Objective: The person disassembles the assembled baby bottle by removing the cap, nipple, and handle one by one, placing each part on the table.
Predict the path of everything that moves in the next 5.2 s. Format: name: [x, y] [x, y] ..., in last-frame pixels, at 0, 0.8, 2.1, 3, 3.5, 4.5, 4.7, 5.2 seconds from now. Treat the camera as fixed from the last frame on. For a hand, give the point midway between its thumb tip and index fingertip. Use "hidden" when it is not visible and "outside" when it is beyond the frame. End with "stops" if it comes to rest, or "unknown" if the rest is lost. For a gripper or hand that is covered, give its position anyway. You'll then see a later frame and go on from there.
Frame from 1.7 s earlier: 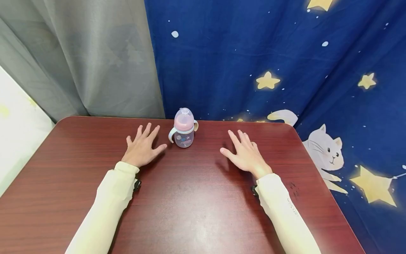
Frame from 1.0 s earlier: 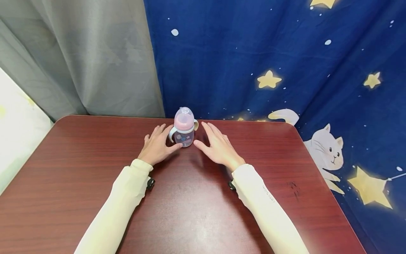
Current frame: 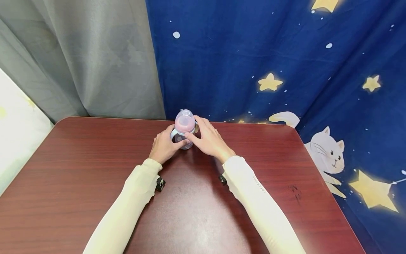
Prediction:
clear baby bottle body: [185, 139] [189, 144] [192, 151] [191, 149] [191, 148] stops
clear dome bottle cap: [185, 119] [191, 124] [202, 135] [205, 130] [212, 129] [213, 141] [214, 145] [214, 153]
pink nipple collar with straw: [185, 126] [190, 131] [199, 139] [198, 137] [197, 135] [194, 131] stops
pale blue handle ring: [184, 133] [188, 137] [194, 144] [193, 143] [193, 142] [191, 139] stops
left hand: [179, 133] [185, 138] [192, 147] [191, 145] [190, 144] [187, 141] stops
right hand: [185, 125] [188, 127] [196, 137] [198, 133] [204, 131] [207, 143] [209, 146] [209, 155]

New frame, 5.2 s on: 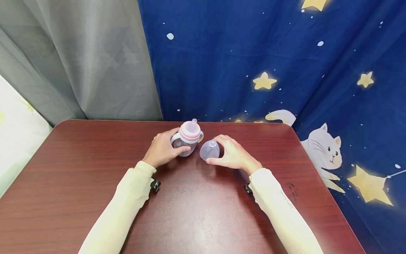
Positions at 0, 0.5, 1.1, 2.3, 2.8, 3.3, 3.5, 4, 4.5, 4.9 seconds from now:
clear baby bottle body: [187, 145] [187, 144] [187, 144] [187, 145] [188, 147] [188, 146] [188, 147] [191, 152] [191, 150] [188, 145]
clear dome bottle cap: [210, 150] [210, 156] [212, 162] stops
pink nipple collar with straw: [190, 130] [191, 129] [191, 129] [191, 131] [195, 135] [197, 133] [197, 134] [197, 138] [197, 136] [197, 132]
pale blue handle ring: [188, 138] [188, 136] [189, 137] [189, 138] [190, 142] [190, 140] [190, 141] [192, 146] [192, 144] [190, 139]
left hand: [183, 139] [184, 140] [184, 140] [184, 140] [186, 144] [186, 144] [187, 145] [189, 148] [188, 147] [186, 143]
right hand: [205, 153] [205, 159] [207, 164] [203, 152] [195, 141] [194, 139] [194, 139] [193, 142] [193, 140] [197, 138]

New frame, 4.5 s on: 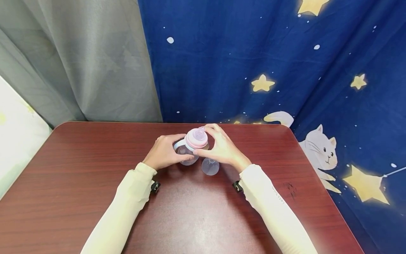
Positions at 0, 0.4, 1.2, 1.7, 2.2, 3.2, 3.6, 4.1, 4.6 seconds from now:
clear baby bottle body: [190, 152] [187, 146] [187, 148] [188, 148] [188, 147] [188, 146] stops
right hand: [193, 142] [196, 139] [194, 139] [193, 139] [194, 136] [195, 137] [193, 136] [195, 134] [196, 137]

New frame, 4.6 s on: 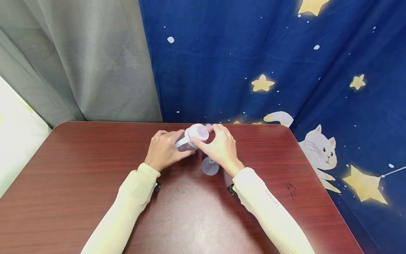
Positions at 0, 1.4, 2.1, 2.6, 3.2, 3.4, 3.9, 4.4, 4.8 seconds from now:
pink nipple collar with straw: [199, 133] [199, 132] [199, 132] [199, 131] [200, 125] [201, 123] [203, 116] [205, 111] [208, 109]
right hand: [196, 138] [194, 134] [195, 135] [195, 135] [195, 129] [196, 126] [197, 119] [199, 114] [201, 113]

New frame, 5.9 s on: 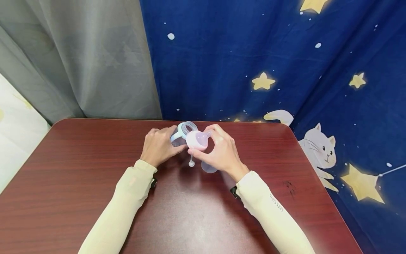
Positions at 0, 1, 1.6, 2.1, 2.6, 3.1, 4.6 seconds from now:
pink nipple collar with straw: [198, 140] [196, 144] [195, 148] stops
right hand: [192, 146] [192, 148] [191, 151] [189, 152] [191, 151] [191, 151] [184, 133]

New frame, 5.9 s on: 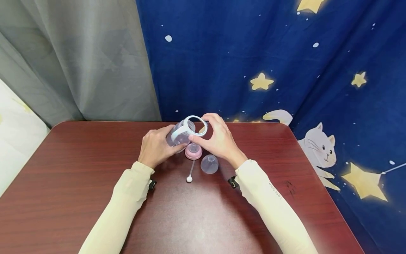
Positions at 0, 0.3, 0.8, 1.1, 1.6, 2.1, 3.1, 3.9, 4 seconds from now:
clear baby bottle body: [180, 134] [180, 135] [181, 135] [181, 136] [179, 135] [179, 135] [179, 135] [180, 143] [181, 144]
pale blue handle ring: [195, 126] [198, 133] [199, 148] [201, 155] [203, 165] [205, 175] [209, 180] stops
right hand: [192, 129] [194, 136] [196, 153] [200, 160] [200, 170] [203, 181] [207, 186] [193, 143] [190, 142]

